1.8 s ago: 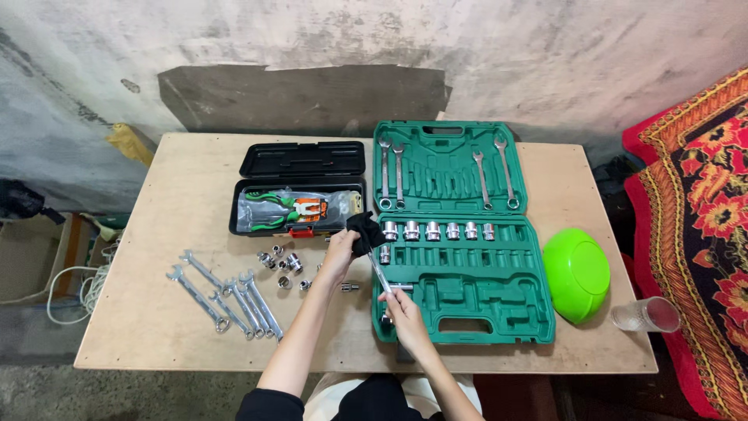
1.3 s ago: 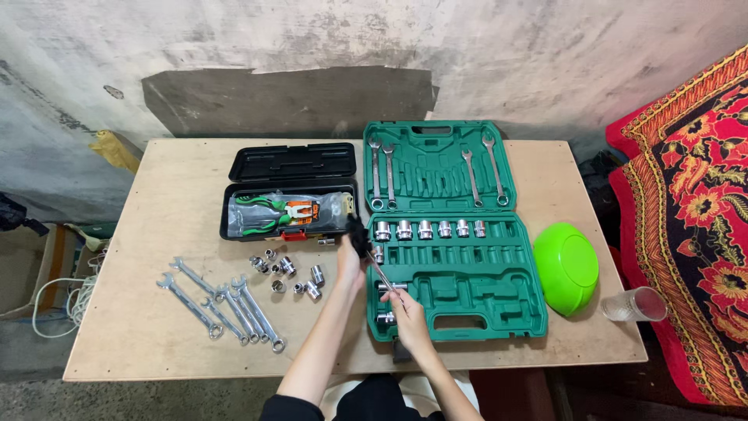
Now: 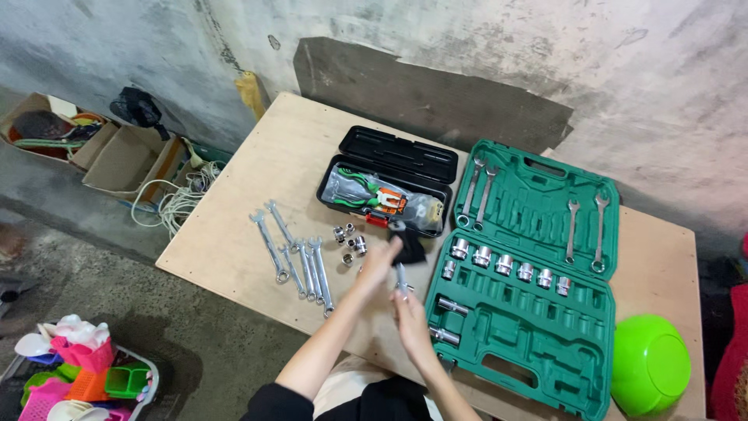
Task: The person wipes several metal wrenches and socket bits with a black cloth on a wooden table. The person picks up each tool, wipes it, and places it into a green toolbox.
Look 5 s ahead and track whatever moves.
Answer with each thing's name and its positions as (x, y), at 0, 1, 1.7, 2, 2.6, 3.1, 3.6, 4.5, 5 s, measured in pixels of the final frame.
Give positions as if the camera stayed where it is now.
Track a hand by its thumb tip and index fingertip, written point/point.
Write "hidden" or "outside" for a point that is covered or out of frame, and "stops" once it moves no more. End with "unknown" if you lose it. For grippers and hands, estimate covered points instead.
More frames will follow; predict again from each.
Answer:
black cloth: (409, 247) (436, 253) (452, 270) (452, 285) (441, 248) (456, 265) (451, 260) (451, 268) (465, 270)
silver combination wrench: (400, 271) (427, 286) (446, 279) (445, 281) (433, 284) (456, 295) (441, 289) (443, 296) (451, 297)
left hand: (401, 242)/(394, 261) (428, 252)/(432, 264) (449, 272)/(453, 278) (444, 272)/(445, 278) (441, 260)/(443, 261) (439, 279)/(456, 269) (442, 268)/(456, 264) (439, 272)/(452, 266) (448, 269)/(460, 263)
right hand: (397, 293)/(389, 303) (424, 308)/(415, 317) (440, 310)/(429, 317) (438, 305)/(427, 314) (430, 308)/(421, 316) (483, 299)/(444, 298) (440, 306)/(431, 312) (442, 313)/(431, 318) (448, 313)/(437, 317)

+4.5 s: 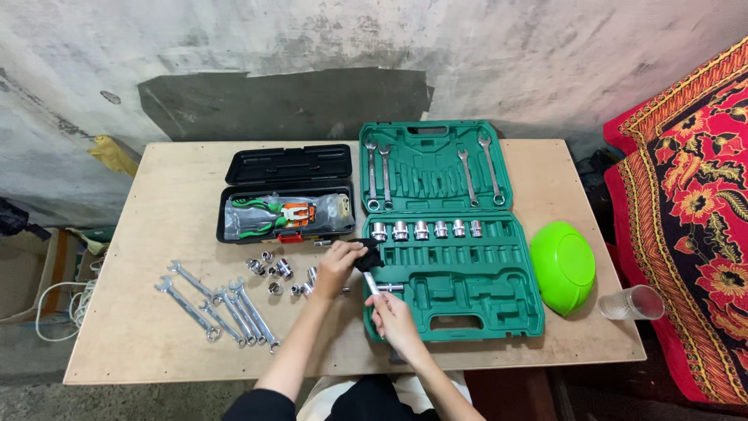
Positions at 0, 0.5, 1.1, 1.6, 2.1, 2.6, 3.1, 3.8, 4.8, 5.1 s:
black cloth: (367, 254) (379, 251) (369, 249) (363, 244) (360, 245) (370, 249) (377, 246) (389, 255) (400, 264) (386, 244)
silver combination wrench: (370, 282) (379, 280) (376, 276) (376, 274) (381, 274) (382, 273) (381, 275) (387, 264) (387, 278) (380, 272)
left hand: (358, 262)/(367, 252) (365, 256)/(372, 246) (354, 253)/(361, 236) (357, 247)/(364, 242) (354, 245)/(358, 234) (367, 248)/(372, 245) (367, 243)/(379, 245) (364, 267)/(379, 269) (384, 261)/(395, 265) (373, 240)/(387, 248)
right hand: (376, 298)/(369, 307) (382, 295)/(375, 303) (384, 297)/(375, 304) (387, 300)/(378, 305) (390, 299)/(382, 302) (390, 300)/(379, 304) (384, 296)/(379, 308) (392, 288)/(383, 294) (390, 283)/(386, 298) (377, 296)/(375, 308)

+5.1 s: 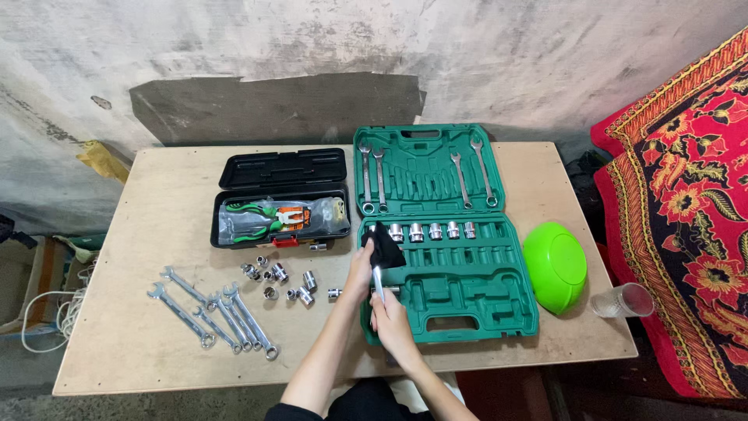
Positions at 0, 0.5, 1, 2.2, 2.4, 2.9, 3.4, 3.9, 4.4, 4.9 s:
black cloth: (383, 247) (389, 253) (395, 265) (385, 247) (393, 258) (368, 244) (382, 252) (391, 267) (403, 271) (397, 274)
silver combination wrench: (378, 275) (382, 281) (384, 279) (382, 276) (386, 281) (374, 278) (378, 280) (385, 282) (396, 269) (392, 273)
left hand: (370, 242)/(384, 251) (381, 245)/(384, 260) (383, 258)/(398, 265) (373, 241)/(380, 243) (383, 247)/(389, 248) (359, 229)/(372, 238) (374, 243)/(385, 258) (381, 250)/(393, 262) (396, 264)/(410, 281) (395, 264)/(398, 276)
right hand: (376, 299)/(373, 310) (381, 293)/(377, 306) (390, 283)/(391, 299) (384, 292)/(388, 310) (387, 290)/(389, 308) (378, 298)/(384, 315) (378, 300)/(380, 313) (384, 295)/(384, 305) (398, 285)/(409, 303) (394, 290)/(405, 307)

